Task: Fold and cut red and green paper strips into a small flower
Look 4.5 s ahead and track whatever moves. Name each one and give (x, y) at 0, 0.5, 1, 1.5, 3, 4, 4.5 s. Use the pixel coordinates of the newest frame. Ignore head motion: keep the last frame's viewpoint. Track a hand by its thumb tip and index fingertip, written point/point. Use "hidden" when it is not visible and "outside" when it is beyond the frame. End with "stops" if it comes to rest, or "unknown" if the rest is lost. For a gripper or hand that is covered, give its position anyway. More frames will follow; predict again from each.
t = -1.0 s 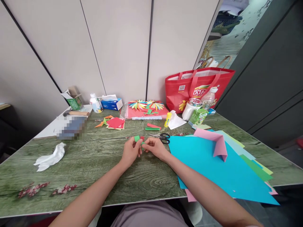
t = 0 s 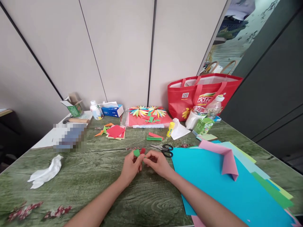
folded green paper strip: (139, 155) (137, 153) (137, 152) (139, 151) (139, 151) (147, 152) (143, 152)
left hand: (144, 155)/(140, 160) (142, 152)/(140, 156) (141, 149)/(139, 157) (141, 148)/(141, 156) (141, 148)/(139, 157) (141, 154)/(145, 153) (146, 154)/(146, 153)
right hand: (143, 160)/(146, 163) (141, 158)/(146, 161) (143, 159)/(145, 163) (144, 157)/(146, 161) (142, 163)/(142, 157) (146, 159)/(145, 152) (148, 153)/(149, 154)

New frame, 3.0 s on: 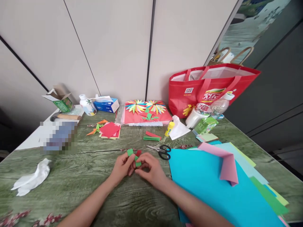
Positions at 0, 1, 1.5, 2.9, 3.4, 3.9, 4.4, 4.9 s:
folded green paper strip: (134, 158) (142, 159) (138, 159) (137, 156) (137, 156) (138, 157) stops
left hand: (136, 155)/(134, 164) (136, 161)/(141, 160) (141, 162)/(141, 159) (141, 163)/(138, 162) (143, 165)/(140, 165) (144, 166)/(141, 166) (144, 168)/(140, 167) (144, 165)/(142, 162)
right hand: (136, 172)/(137, 165) (141, 168)/(141, 158) (143, 161)/(144, 160) (141, 166)/(141, 165) (140, 165)/(144, 164) stops

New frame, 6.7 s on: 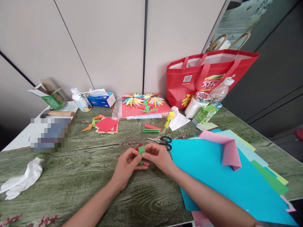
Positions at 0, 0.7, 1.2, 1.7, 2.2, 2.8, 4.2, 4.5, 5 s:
folded green paper strip: (142, 153) (143, 157) (144, 158) (146, 161) (146, 162) stops
left hand: (144, 155)/(140, 158) (143, 155)/(140, 157) (139, 150)/(143, 155) (144, 157)/(143, 158) (143, 158)/(141, 157) (143, 159)/(141, 160) stops
right hand: (142, 156)/(144, 152) (142, 155)/(143, 156) (143, 154)/(145, 157) (145, 155)/(144, 159) stops

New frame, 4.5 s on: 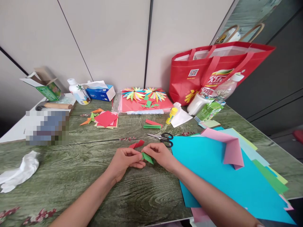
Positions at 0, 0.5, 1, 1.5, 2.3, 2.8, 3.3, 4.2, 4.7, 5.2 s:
folded green paper strip: (148, 158) (149, 160) (145, 157) (148, 159) (149, 154) (151, 166) stops
folded red paper strip: (137, 144) (137, 144) (137, 144) (137, 144) (136, 147) (135, 150) (139, 151) (139, 158) (143, 156) (143, 157)
left hand: (144, 157)/(143, 157) (146, 157)/(144, 159) (147, 156)/(144, 159) (145, 155)/(143, 165) (137, 149)/(136, 142) (133, 149)/(138, 143) (142, 154)/(142, 146) (142, 150)/(139, 155) (145, 154)/(143, 159) (144, 153)/(143, 158)
right hand: (143, 149)/(143, 155) (143, 152)/(144, 156) (143, 152)/(145, 156) (143, 150)/(145, 154) (146, 147)/(147, 148) (144, 150)/(143, 144) (144, 148)/(144, 145) (142, 154)/(143, 155) (143, 159)/(146, 156) (145, 155)/(144, 155)

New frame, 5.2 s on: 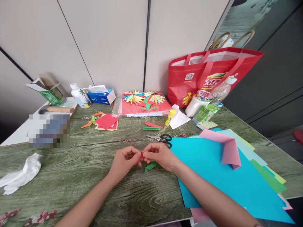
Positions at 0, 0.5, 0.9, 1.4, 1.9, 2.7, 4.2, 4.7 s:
folded red paper strip: (142, 156) (140, 157) (140, 159) (140, 159) (139, 160) (139, 162) (140, 152) (141, 150)
left hand: (143, 153)/(142, 159) (143, 153)/(143, 158) (143, 154)/(144, 159) (144, 156)/(145, 158) (144, 154)/(145, 159) (145, 156)/(144, 161) (144, 156)/(142, 150) (140, 152)/(135, 141)

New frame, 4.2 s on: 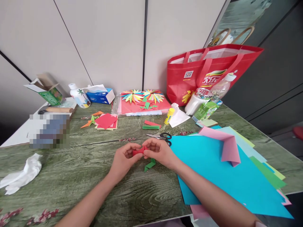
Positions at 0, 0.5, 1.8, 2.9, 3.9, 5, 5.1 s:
folded red paper strip: (139, 151) (141, 149) (139, 161) (139, 157) (139, 161) (142, 161) (142, 161)
left hand: (144, 154)/(141, 149) (139, 151)/(135, 140) (144, 155)/(142, 162) (142, 151)/(142, 157) (145, 155)/(144, 162) stops
right hand: (143, 153)/(144, 148) (143, 152)/(145, 149) (142, 152)/(144, 153) stops

